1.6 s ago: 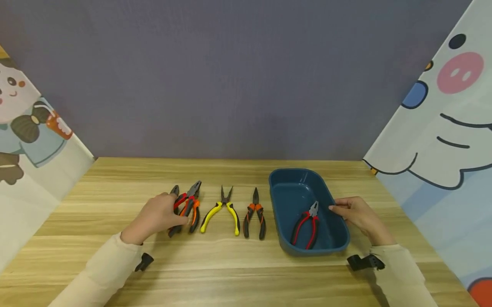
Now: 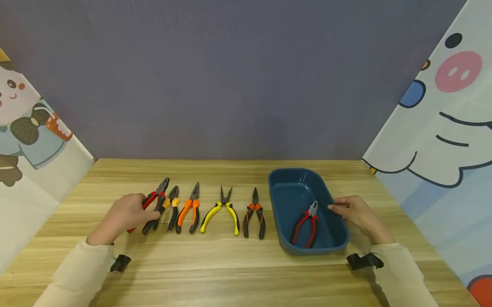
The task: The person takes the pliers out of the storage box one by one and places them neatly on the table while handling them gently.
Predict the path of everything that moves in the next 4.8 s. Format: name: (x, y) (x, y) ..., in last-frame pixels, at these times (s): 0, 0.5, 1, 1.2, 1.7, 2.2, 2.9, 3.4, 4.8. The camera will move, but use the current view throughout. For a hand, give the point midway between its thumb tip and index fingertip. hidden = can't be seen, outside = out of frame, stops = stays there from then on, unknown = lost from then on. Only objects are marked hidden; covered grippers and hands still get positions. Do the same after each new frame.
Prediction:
red and black combination pliers: (156, 197) (150, 198) stops
left hand: (151, 217) (146, 218) (144, 218) (144, 217) (146, 217) (147, 219) (146, 217) (144, 216) (177, 191)

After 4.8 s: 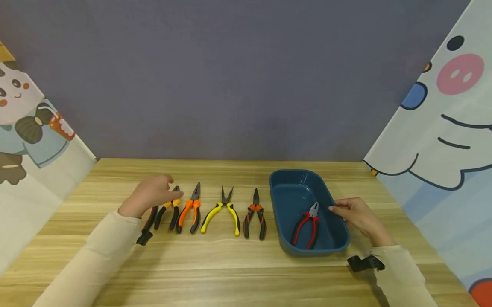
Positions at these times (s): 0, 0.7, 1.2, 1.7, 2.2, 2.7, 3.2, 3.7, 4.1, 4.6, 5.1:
left hand: (178, 191) (212, 190) (226, 193) (246, 197) (262, 198) (278, 201) (295, 211) (308, 224) (315, 230) (318, 237) (321, 238)

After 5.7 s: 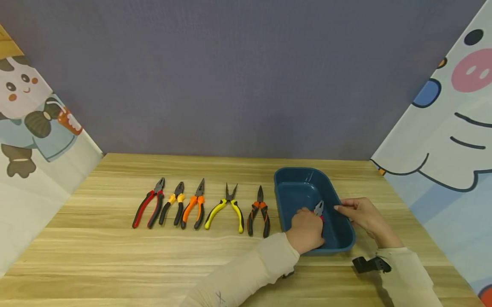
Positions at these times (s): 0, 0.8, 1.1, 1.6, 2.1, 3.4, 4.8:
red and black combination pliers: (315, 218) (313, 219) (312, 220) (312, 220) (315, 214) (298, 204) (238, 202)
left hand: (323, 238) (321, 237) (317, 237) (316, 240) (318, 237) (295, 228) (232, 224)

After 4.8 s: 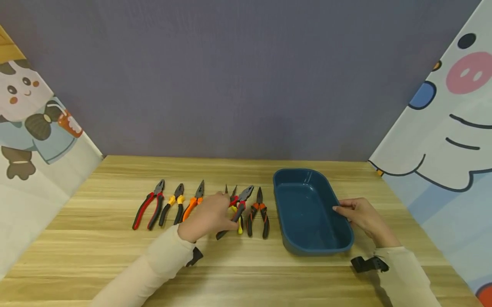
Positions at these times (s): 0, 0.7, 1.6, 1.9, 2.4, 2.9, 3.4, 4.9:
red and black combination pliers: (238, 203) (210, 201) (182, 195) (174, 194) (168, 194) (156, 193) (143, 194) (132, 197)
left hand: (232, 224) (207, 223) (178, 215) (171, 213) (165, 211) (153, 212) (139, 212) (126, 214)

